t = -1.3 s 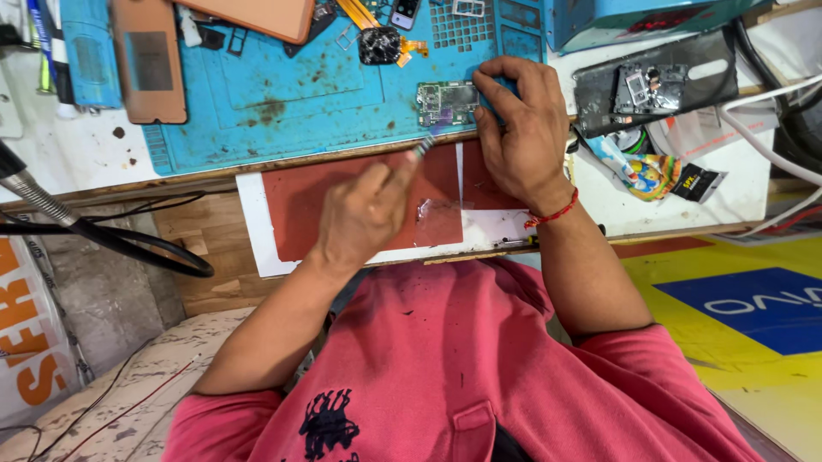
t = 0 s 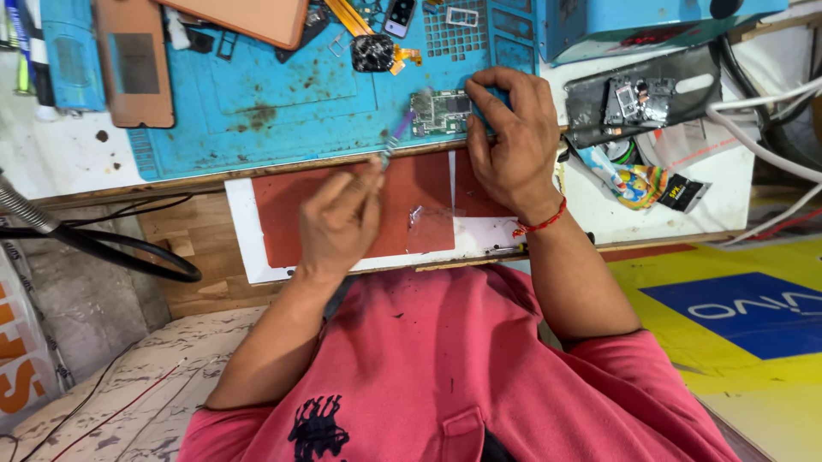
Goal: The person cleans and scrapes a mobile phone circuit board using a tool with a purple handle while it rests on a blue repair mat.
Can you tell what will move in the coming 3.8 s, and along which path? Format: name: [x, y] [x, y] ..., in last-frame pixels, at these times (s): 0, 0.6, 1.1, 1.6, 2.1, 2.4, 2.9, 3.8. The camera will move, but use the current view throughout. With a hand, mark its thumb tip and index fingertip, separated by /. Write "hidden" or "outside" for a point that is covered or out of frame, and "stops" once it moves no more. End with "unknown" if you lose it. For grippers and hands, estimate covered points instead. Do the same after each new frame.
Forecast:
purple-handled toothbrush: [390, 145] [410, 156] [414, 151] [406, 150] [409, 150] [397, 147] [422, 140] [244, 130]
left hand: [375, 180]/[379, 155] [389, 190]/[393, 163] [384, 189]/[399, 161] [380, 186]/[394, 156] [376, 191]/[394, 159] [375, 182]/[384, 158] [391, 184]/[409, 151] [244, 164]/[230, 149]

